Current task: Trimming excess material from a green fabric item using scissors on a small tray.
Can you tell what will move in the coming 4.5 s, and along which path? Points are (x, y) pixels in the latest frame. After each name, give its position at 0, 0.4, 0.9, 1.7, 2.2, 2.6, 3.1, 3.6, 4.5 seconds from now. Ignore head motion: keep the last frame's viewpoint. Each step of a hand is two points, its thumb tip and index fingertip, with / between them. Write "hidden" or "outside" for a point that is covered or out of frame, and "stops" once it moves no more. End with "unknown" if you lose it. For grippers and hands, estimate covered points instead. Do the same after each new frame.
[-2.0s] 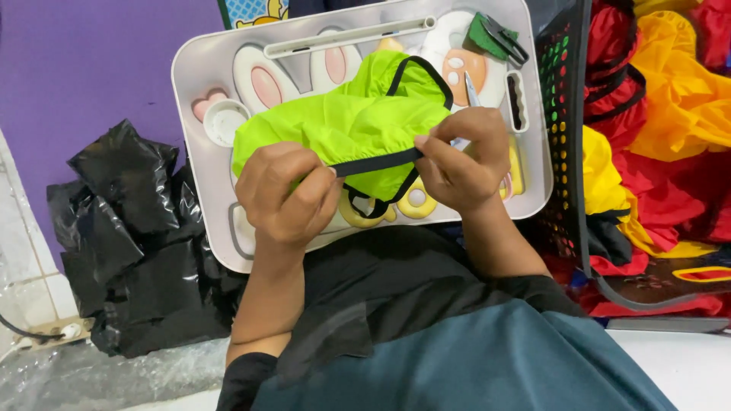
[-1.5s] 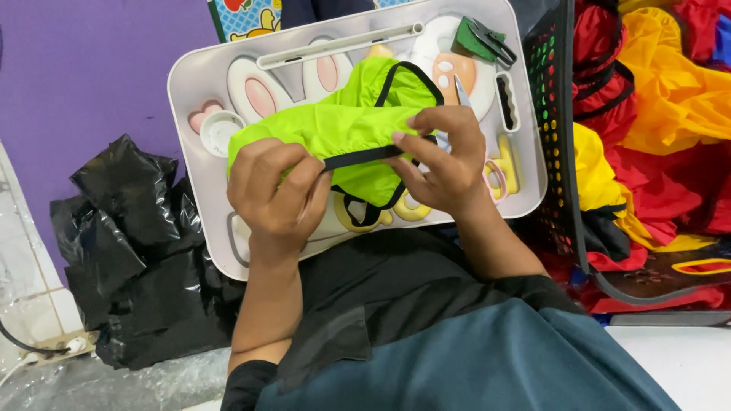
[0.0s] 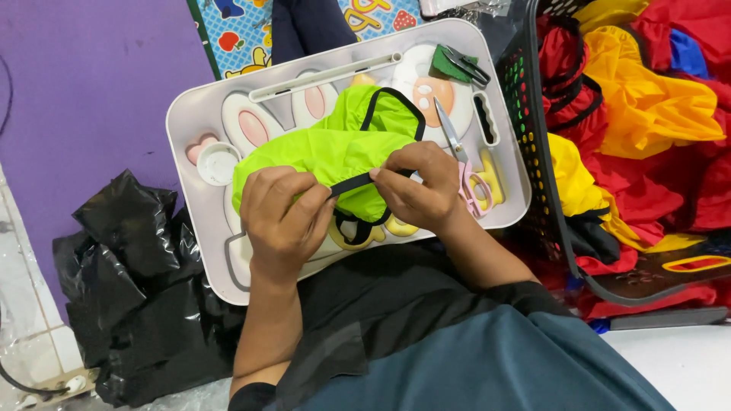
neon green fabric cover with black trim: (337, 158) (338, 158) (334, 151) (342, 158) (305, 168) (325, 153) (336, 168) (332, 172) (318, 139)
left hand: (335, 185)/(328, 191) (335, 185)/(330, 189) (336, 176)/(329, 181) (302, 167)/(303, 184) (206, 197)/(216, 211) (312, 188)/(312, 193) (281, 170)/(288, 173) (300, 172)/(292, 165) (268, 154)/(274, 156)
right hand: (375, 166)/(372, 174) (375, 160)/(373, 170) (382, 145)/(379, 148) (384, 149)/(382, 156) (392, 144)/(389, 129) (344, 184)/(337, 180) (387, 118)/(389, 123) (370, 123)/(373, 122) (352, 192)/(336, 172)

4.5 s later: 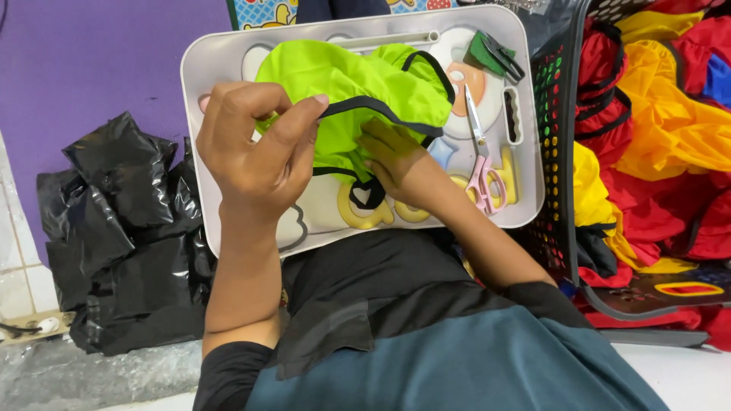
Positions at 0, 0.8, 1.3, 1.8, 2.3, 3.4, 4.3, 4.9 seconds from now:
neon green fabric cover with black trim: (356, 100) (362, 114) (365, 102) (354, 106) (363, 103) (362, 107) (373, 111) (373, 114)
left hand: (312, 102)/(324, 103) (308, 119)/(306, 150) (380, 163)/(367, 136) (366, 134)/(356, 107) (378, 153)/(348, 116) (368, 164)/(346, 147) (335, 156)/(363, 175) (343, 143)/(356, 162)
right hand: (372, 166)/(359, 143) (448, 107)/(448, 119) (418, 96)/(419, 101) (407, 113)/(404, 119) (390, 126)/(393, 128) (386, 149)/(384, 150) (426, 126)/(424, 133) (403, 141)/(404, 143)

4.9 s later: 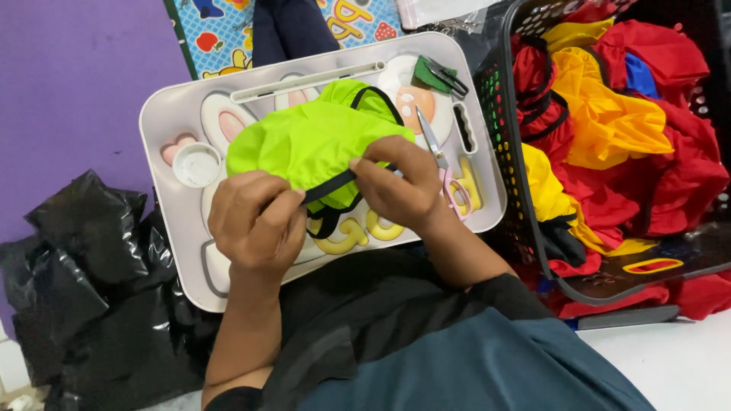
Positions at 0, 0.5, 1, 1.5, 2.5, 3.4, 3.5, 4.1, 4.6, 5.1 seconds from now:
neon green fabric cover with black trim: (318, 143) (306, 142) (320, 160) (320, 152) (297, 144) (296, 152) (300, 153) (297, 143) (294, 147) (303, 163)
left hand: (292, 175)/(307, 192) (280, 164)/(283, 178) (253, 163)/(260, 170) (297, 175)/(306, 164) (291, 151)/(285, 162) (239, 167)/(239, 191) (254, 163)/(252, 182) (252, 158)/(254, 168) (243, 164)/(241, 182) (244, 164)/(253, 176)
right hand: (352, 164)/(353, 166) (368, 137)/(365, 141) (394, 128)/(395, 127) (353, 144)/(349, 131) (335, 150)/(342, 149) (420, 119)/(423, 139) (405, 125)/(409, 137) (385, 126)/(383, 135) (399, 127)/(402, 135) (391, 126)/(393, 122)

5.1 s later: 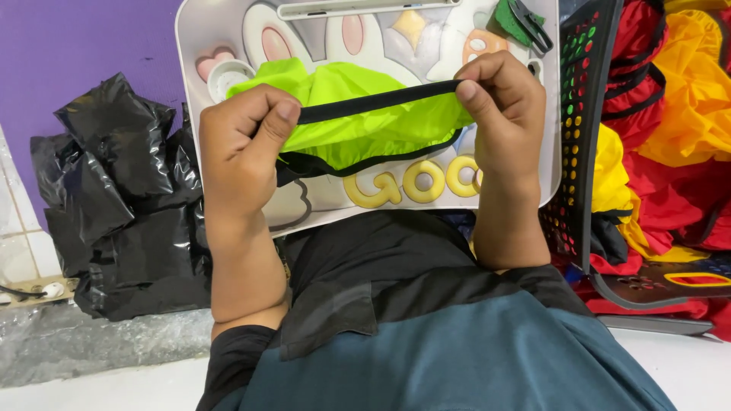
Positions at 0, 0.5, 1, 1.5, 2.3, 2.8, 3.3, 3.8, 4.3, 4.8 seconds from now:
neon green fabric cover with black trim: (356, 116) (357, 110) (363, 97) (360, 97) (366, 100) (383, 99) (377, 108) (368, 115) (373, 115) (377, 112)
left hand: (293, 108)/(300, 123) (324, 115)/(324, 95) (347, 125)/(341, 120) (327, 117)/(294, 95) (347, 133)/(323, 85) (370, 122)/(376, 97) (356, 128)/(355, 109) (362, 125)/(354, 121) (354, 120)/(349, 116) (343, 107)/(337, 95)
right hand: (461, 88)/(465, 84) (411, 107)/(431, 93) (439, 93)/(442, 93) (433, 94)/(440, 97) (397, 125)/(406, 114) (409, 112)/(423, 106) (409, 107)/(415, 88) (398, 109)/(396, 106) (400, 104)/(401, 103) (439, 111)/(441, 95)

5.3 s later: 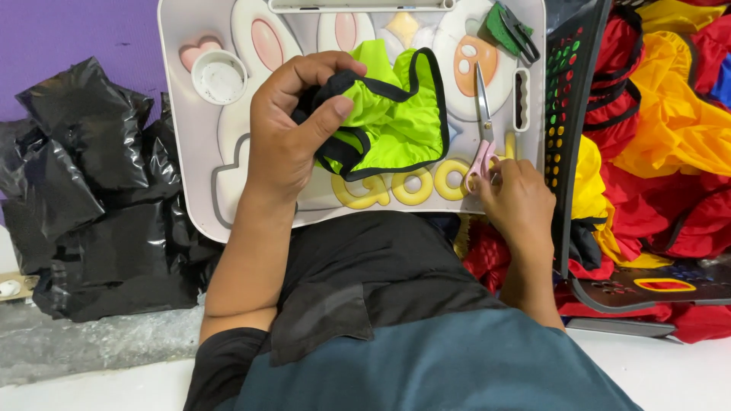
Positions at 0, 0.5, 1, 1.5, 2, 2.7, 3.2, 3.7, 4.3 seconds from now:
neon green fabric cover with black trim: (379, 112) (376, 115) (378, 120) (369, 132) (363, 129) (360, 127) (360, 126) (361, 120) (363, 113)
pink-handled scissors: (485, 128) (493, 130) (462, 142) (449, 145) (446, 143) (449, 142) (444, 149) (465, 136) (436, 137)
left hand: (352, 110)/(337, 91) (342, 107)/(346, 84) (355, 128)/(333, 112) (361, 122)/(355, 101) (357, 135)/(356, 118) (355, 144)/(353, 120) (356, 144)/(356, 125) (353, 123)/(343, 108) (346, 107)/(328, 102)
right hand: (479, 179)/(499, 170) (498, 185)/(506, 178) (452, 216)/(457, 179) (440, 218)/(461, 170) (466, 192)/(473, 159) (478, 178)/(483, 158) (471, 191)/(474, 164) (466, 189)/(483, 159) (453, 178)/(458, 163)

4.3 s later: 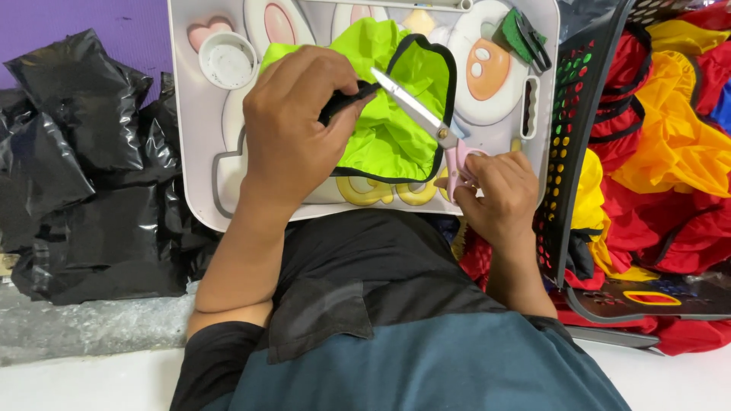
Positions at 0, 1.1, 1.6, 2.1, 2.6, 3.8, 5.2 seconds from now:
neon green fabric cover with black trim: (383, 105) (391, 95) (402, 97) (403, 84) stops
pink-handled scissors: (445, 136) (467, 53) (450, 134) (431, 147) (436, 144) (439, 134) (440, 127)
left hand: (365, 98)/(349, 90) (398, 146)/(399, 105) (381, 108)/(381, 75) (387, 104)/(368, 91) (388, 102)/(372, 98) (387, 102)/(373, 95) (381, 103)/(371, 98)
right hand: (459, 178)/(466, 164) (420, 99)/(441, 77) (412, 188)/(450, 158) (418, 198)/(443, 175) (426, 181)/(448, 177) (436, 172)/(452, 166) (436, 161)/(459, 155)

